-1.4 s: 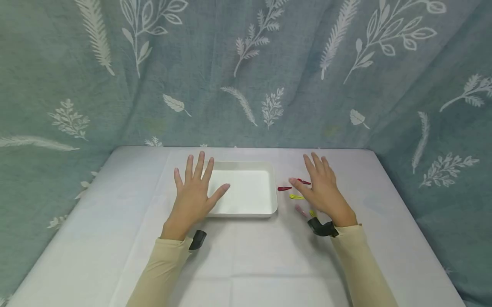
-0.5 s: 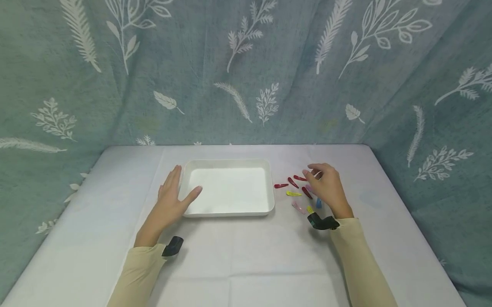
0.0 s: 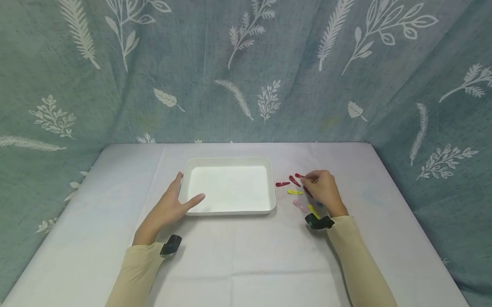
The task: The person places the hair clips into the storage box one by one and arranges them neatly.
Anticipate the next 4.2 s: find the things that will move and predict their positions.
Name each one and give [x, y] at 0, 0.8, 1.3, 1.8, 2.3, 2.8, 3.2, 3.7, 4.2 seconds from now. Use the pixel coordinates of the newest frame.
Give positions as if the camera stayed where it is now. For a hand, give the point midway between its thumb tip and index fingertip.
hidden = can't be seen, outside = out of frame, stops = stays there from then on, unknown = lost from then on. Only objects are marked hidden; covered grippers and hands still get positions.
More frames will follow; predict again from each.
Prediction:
red hair clip: [294, 181] [294, 180] [292, 182] [293, 180] [290, 180] [287, 178] [285, 177] [276, 173] [262, 169]
right hand: [293, 180] [289, 186] [290, 186] [290, 184] [288, 181] [284, 179] [282, 178] [274, 174] [259, 170]

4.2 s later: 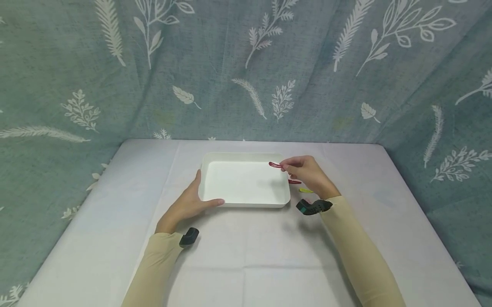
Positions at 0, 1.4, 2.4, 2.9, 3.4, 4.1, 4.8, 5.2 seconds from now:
red hair clip: [275, 165] [240, 159] [228, 166] [226, 170] [226, 173] stops
right hand: [272, 167] [238, 160] [226, 167] [223, 170] [223, 172] stops

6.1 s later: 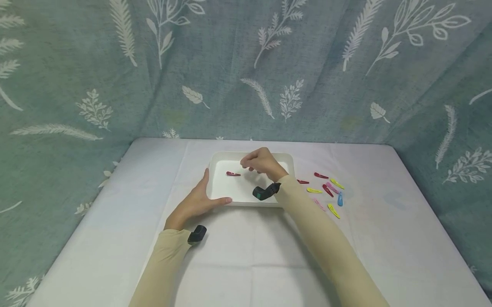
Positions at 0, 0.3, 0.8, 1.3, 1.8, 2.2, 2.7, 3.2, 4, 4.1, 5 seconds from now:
right hand: [233, 164] [240, 160] [266, 152] [293, 151] [312, 152] [321, 158] [321, 168] [318, 174] [316, 179] [317, 179] [318, 173]

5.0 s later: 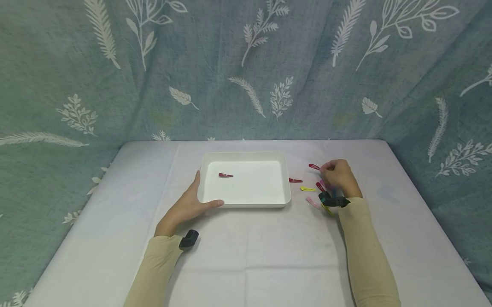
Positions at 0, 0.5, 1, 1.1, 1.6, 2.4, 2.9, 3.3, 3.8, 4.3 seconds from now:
red hair clip: [314, 166] [309, 163] [303, 162] [301, 161] [294, 159] [275, 155] [263, 155] [255, 158] [249, 163] [245, 168]
right hand: [311, 171] [306, 164] [299, 163] [298, 163] [292, 161] [272, 158] [261, 157] [253, 160] [246, 164] [242, 168]

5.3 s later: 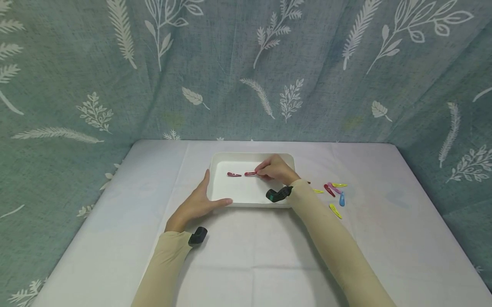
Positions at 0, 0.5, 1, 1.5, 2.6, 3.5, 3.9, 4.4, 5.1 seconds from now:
right hand: [248, 173] [247, 174] [246, 174] [247, 174] [248, 172] [261, 156] [275, 155] [306, 154] [334, 162]

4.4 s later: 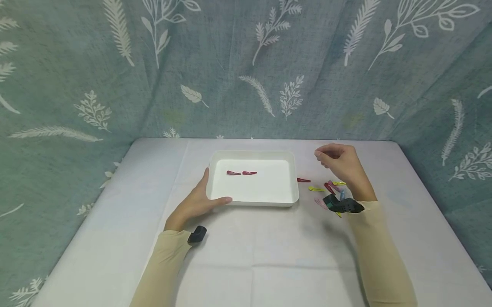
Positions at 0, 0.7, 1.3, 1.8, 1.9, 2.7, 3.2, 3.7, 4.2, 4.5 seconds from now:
yellow hair clip: [339, 182] [339, 182] [339, 182] [339, 182] [339, 182] [339, 180] [341, 173] [334, 167] [326, 166] [321, 165]
right hand: [305, 153] [335, 160] [337, 173] [335, 179] [335, 180] [336, 184] [337, 177] [329, 168] [322, 167] [317, 166]

